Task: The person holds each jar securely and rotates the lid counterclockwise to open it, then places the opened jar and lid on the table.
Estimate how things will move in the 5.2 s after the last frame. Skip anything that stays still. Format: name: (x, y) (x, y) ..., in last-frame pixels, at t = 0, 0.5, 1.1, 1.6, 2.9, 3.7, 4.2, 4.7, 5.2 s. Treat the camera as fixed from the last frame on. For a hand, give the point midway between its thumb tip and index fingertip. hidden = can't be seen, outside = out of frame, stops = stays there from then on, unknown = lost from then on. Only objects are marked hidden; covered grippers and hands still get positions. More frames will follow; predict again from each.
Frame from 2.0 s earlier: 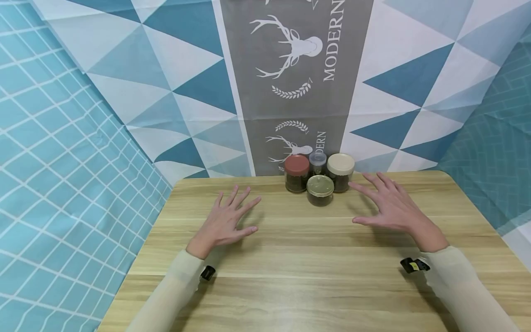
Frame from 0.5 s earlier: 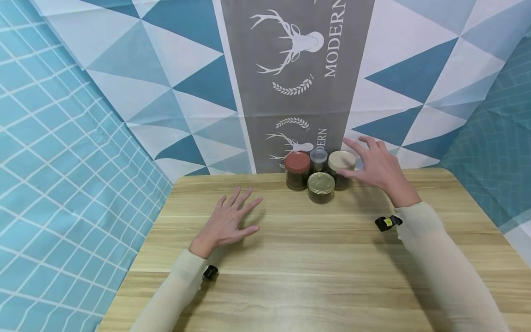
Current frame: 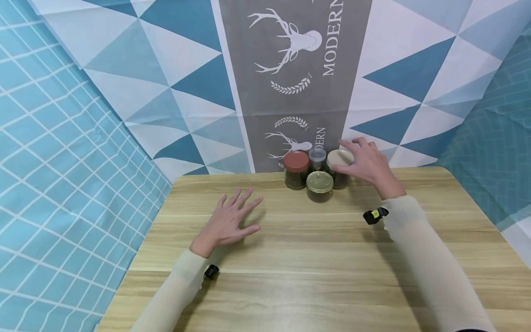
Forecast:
clear jar with dark contents: (339, 178) (339, 178) (337, 179) (337, 179) (341, 168) (337, 174) (329, 181) (321, 189) (316, 193)
beige jar lid: (340, 160) (340, 160) (339, 160) (339, 161) (350, 151) (347, 160) (341, 168) (331, 177) (327, 182)
right hand: (332, 153) (325, 154) (326, 157) (327, 157) (339, 148) (336, 157) (328, 165) (319, 176) (314, 181)

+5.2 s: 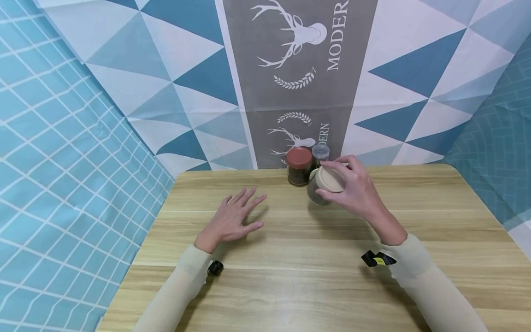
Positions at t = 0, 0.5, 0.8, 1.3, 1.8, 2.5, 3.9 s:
clear jar with dark contents: (319, 190) (318, 191) (316, 192) (315, 192) (313, 192) (310, 193) (306, 192)
beige jar lid: (330, 180) (329, 181) (327, 181) (327, 182) (324, 182) (322, 182) (317, 183)
right hand: (318, 179) (316, 179) (314, 179) (313, 180) (310, 181) (308, 182) (302, 182)

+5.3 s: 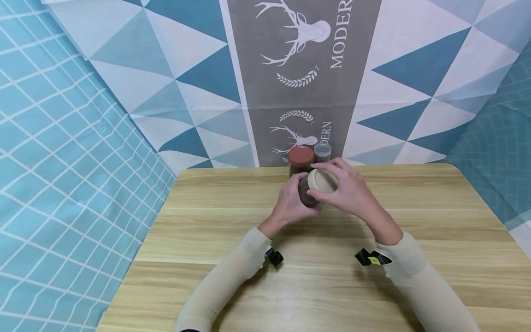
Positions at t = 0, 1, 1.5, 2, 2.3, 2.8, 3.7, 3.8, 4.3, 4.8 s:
right hand: (307, 179) (305, 193) (311, 180) (308, 177) (307, 182) (308, 182) (307, 193) (307, 193) (308, 184) (314, 172)

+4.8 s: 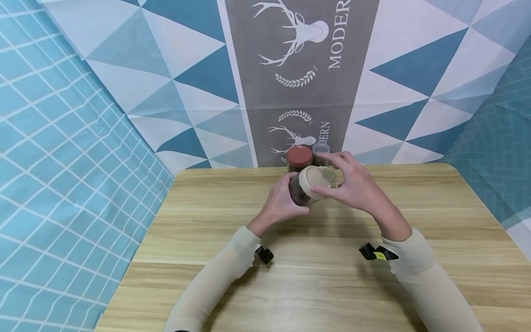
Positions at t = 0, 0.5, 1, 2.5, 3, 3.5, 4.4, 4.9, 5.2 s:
right hand: (313, 172) (306, 175) (305, 179) (307, 189) (308, 185) (313, 173) (306, 183) stops

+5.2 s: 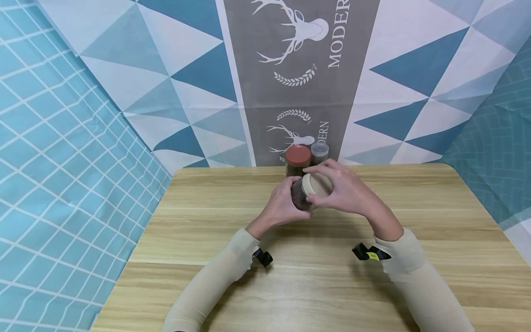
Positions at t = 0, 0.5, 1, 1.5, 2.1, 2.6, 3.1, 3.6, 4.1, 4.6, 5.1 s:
left hand: (302, 195) (301, 200) (300, 201) (296, 195) (300, 194) (302, 196) (302, 196) (302, 202) (302, 207) (302, 206) (298, 203)
right hand: (303, 185) (302, 193) (305, 190) (308, 178) (309, 174) (305, 184) (304, 185) (304, 191) (303, 198) (302, 198) (305, 190)

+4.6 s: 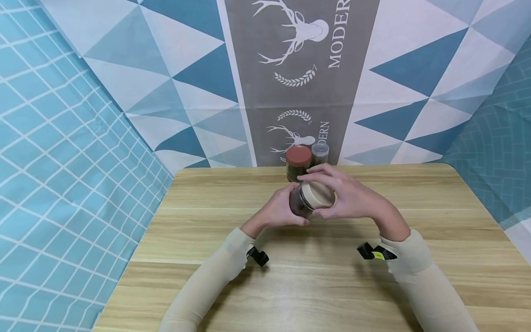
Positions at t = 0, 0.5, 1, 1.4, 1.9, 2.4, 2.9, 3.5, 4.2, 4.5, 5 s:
clear jar with dark contents: (301, 200) (298, 198) (300, 197) (299, 194) (294, 188) (291, 187) stops
beige jar lid: (317, 193) (313, 189) (316, 189) (321, 187) (329, 185) (332, 190) (331, 199) (332, 214) (331, 223) stops
left hand: (303, 205) (299, 202) (302, 201) (298, 200) (292, 195) (290, 192) stops
right hand: (303, 197) (305, 190) (304, 190) (308, 187) (316, 185) (319, 192) (320, 203) (320, 221) (322, 229) stops

